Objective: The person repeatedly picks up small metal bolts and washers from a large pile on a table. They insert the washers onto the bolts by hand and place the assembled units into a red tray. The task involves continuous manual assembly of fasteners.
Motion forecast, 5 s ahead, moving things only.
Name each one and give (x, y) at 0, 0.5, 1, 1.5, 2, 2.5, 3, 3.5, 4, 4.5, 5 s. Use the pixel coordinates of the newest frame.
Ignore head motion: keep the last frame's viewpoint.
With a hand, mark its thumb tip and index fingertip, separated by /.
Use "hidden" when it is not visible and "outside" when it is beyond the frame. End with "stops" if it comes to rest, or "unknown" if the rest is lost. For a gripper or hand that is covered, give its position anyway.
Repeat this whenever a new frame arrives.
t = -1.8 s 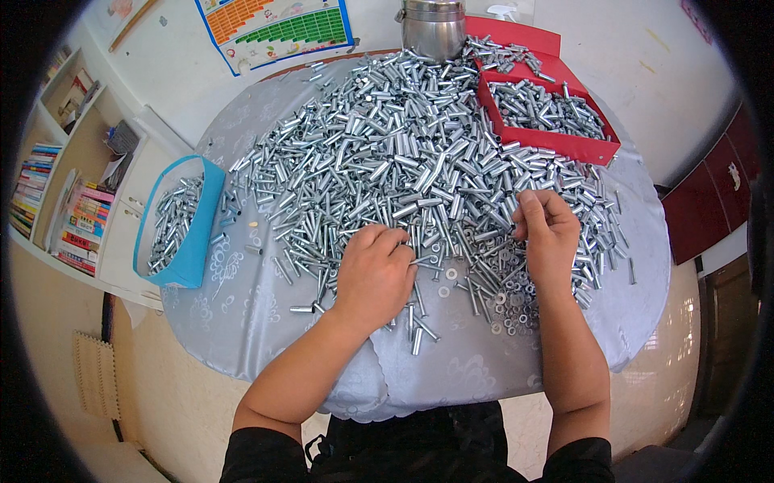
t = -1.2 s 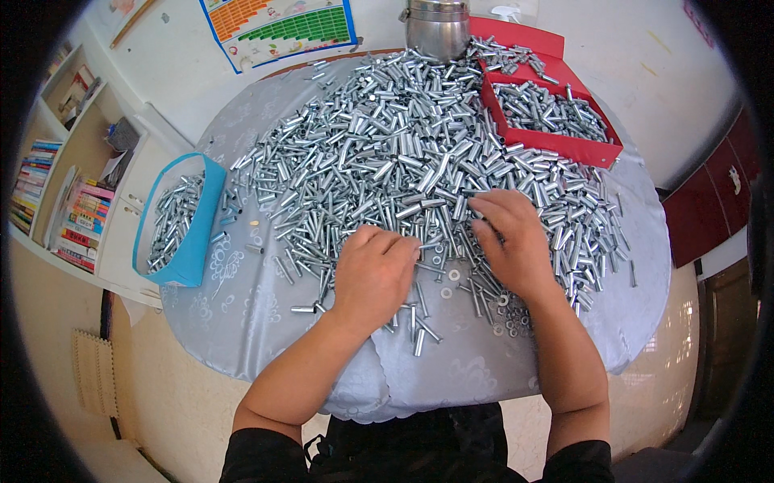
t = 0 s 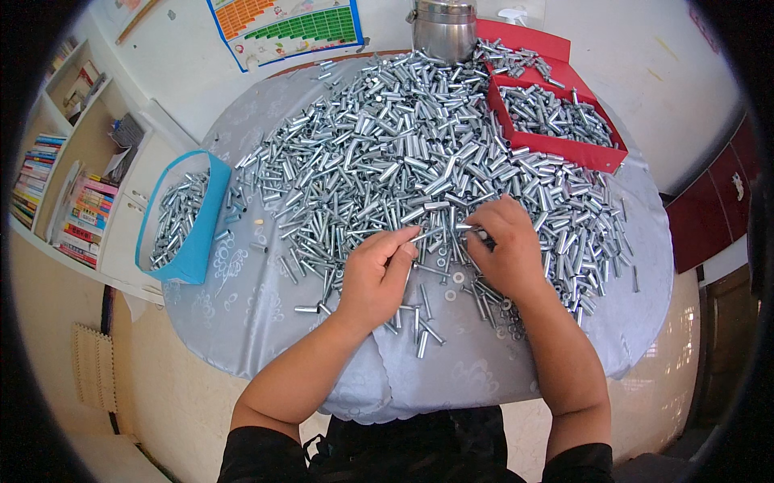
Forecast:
silver bolt: (422, 237) (428, 239) (431, 246) stops
silver metal sleeve: (468, 227) (473, 223) (446, 242) (437, 250) stops
left hand: (409, 249)/(416, 232) (413, 250)/(418, 237) (418, 257)/(426, 242) (424, 261)/(428, 243) (417, 252)/(421, 237) stops
right hand: (476, 236)/(474, 221) (484, 228)/(480, 212) (466, 249)/(462, 232) (461, 259)/(463, 250) (467, 282)/(465, 272) (467, 254)/(469, 247) (460, 262)/(461, 246) (466, 278)/(456, 269) (463, 279)/(462, 275) (475, 240)/(469, 238) (464, 253)/(462, 246)

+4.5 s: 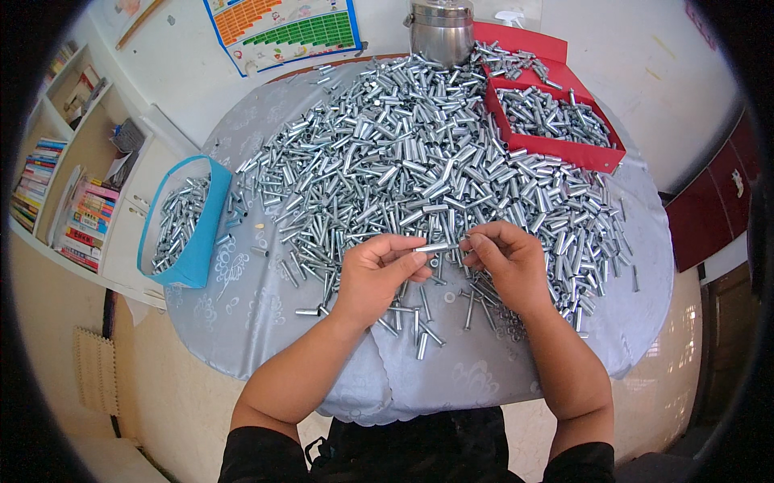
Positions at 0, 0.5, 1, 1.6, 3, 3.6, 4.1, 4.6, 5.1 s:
right hand: (473, 242)/(468, 240) (463, 255)/(460, 248) (460, 258)/(459, 251) (465, 249)/(461, 246) (445, 269)/(445, 265) (449, 276)/(450, 265) (462, 251)/(467, 242) (458, 260)/(459, 244) (459, 259)/(459, 245)

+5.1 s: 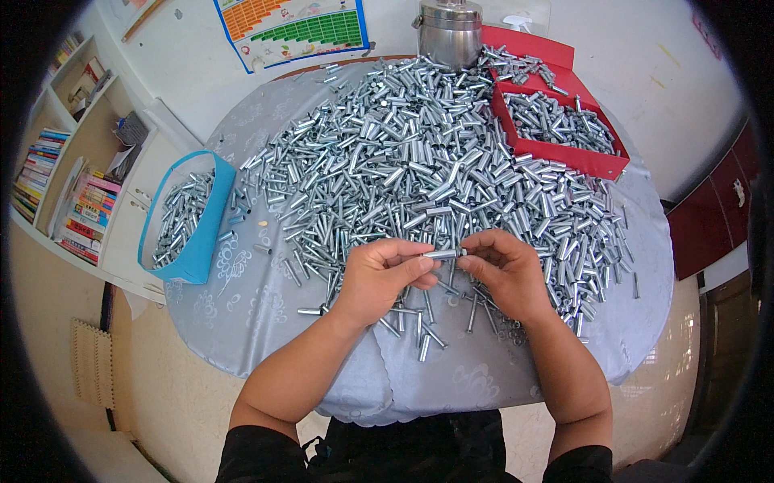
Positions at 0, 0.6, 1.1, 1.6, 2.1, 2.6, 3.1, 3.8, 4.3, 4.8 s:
right hand: (463, 262)/(464, 248) (469, 255)/(472, 253) (468, 262)/(470, 263) (467, 264)/(468, 256) (464, 266)/(465, 265) (467, 261)/(461, 258) (553, 196)/(532, 184) (530, 209)/(515, 214) (457, 262)/(448, 247) (485, 240)/(482, 229)

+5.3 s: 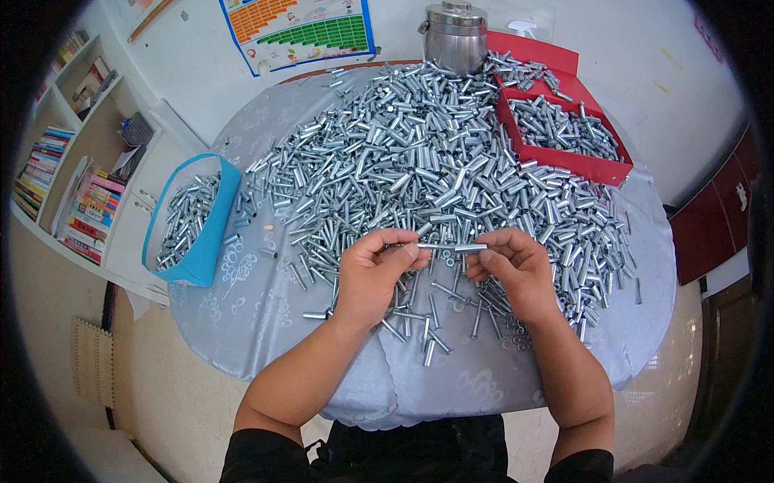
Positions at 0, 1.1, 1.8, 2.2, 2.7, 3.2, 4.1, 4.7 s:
silver bolt: (434, 246) (440, 250) (440, 253) (440, 251) (446, 258) (447, 260) (437, 244) (437, 244)
silver metal sleeve: (470, 248) (435, 250) (437, 253) (436, 250) (445, 258) (447, 260) (436, 244) (435, 244)
left hand: (414, 250)/(416, 237) (424, 257)/(428, 246) (424, 258)/(428, 244) (422, 257)/(426, 244) (429, 262)/(434, 250) (429, 262)/(435, 251) (418, 250)/(423, 239) (417, 249)/(423, 239)
right hand: (484, 252)/(479, 240) (473, 298)/(474, 294) (466, 310)/(465, 303) (474, 289)/(473, 281) (471, 271)/(473, 259) (469, 270)/(469, 256) (476, 290)/(469, 280) (470, 258)/(471, 252)

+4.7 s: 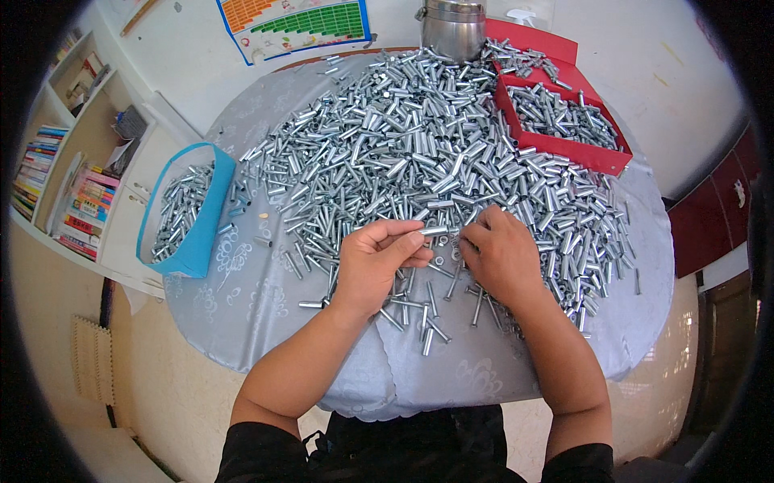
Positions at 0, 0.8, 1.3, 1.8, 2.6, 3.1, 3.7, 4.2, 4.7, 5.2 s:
silver bolt: (435, 231) (436, 231) (437, 231) (439, 235) (444, 241) (446, 242) (446, 245) (432, 225) (432, 228) (444, 241)
silver metal sleeve: (433, 231) (435, 231) (435, 231) (438, 235) (442, 241) (445, 242) (446, 245) (430, 225) (431, 228) (444, 241)
right hand: (469, 245)/(470, 239) (467, 272)/(459, 265) (471, 272)/(468, 265) (460, 269)/(461, 263) (478, 242)/(475, 236) (473, 246)/(470, 238) (468, 253)/(465, 240) (445, 265)/(445, 255) (457, 256)/(456, 244) (468, 250)/(474, 235)

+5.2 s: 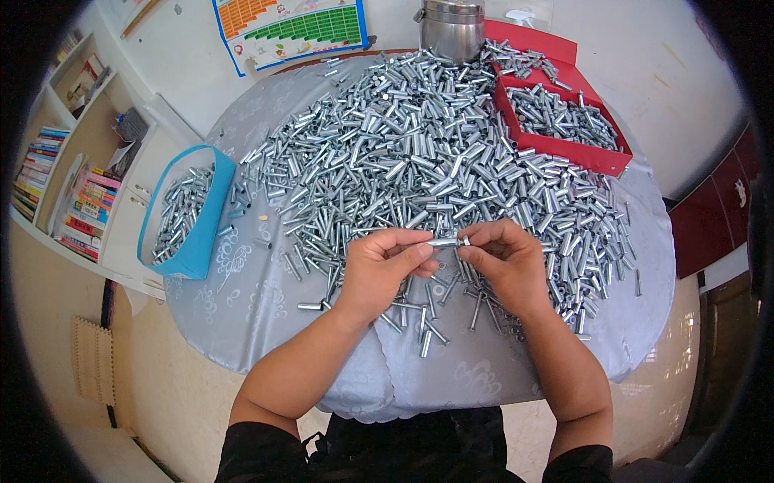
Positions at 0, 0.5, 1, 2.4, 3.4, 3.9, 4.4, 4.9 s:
left hand: (424, 247)/(429, 235) (427, 253)/(432, 240) (426, 252)/(431, 239) (428, 254)/(433, 242) (394, 226)/(401, 219) (415, 251)/(412, 232) (418, 255)/(410, 244) (415, 239)/(411, 231)
right hand: (466, 251)/(472, 237) (465, 254)/(466, 251) (469, 253)/(472, 257) (466, 259)/(466, 253) (562, 194)/(533, 188) (528, 207)/(515, 213) (529, 206)/(517, 211) (482, 235)/(478, 217)

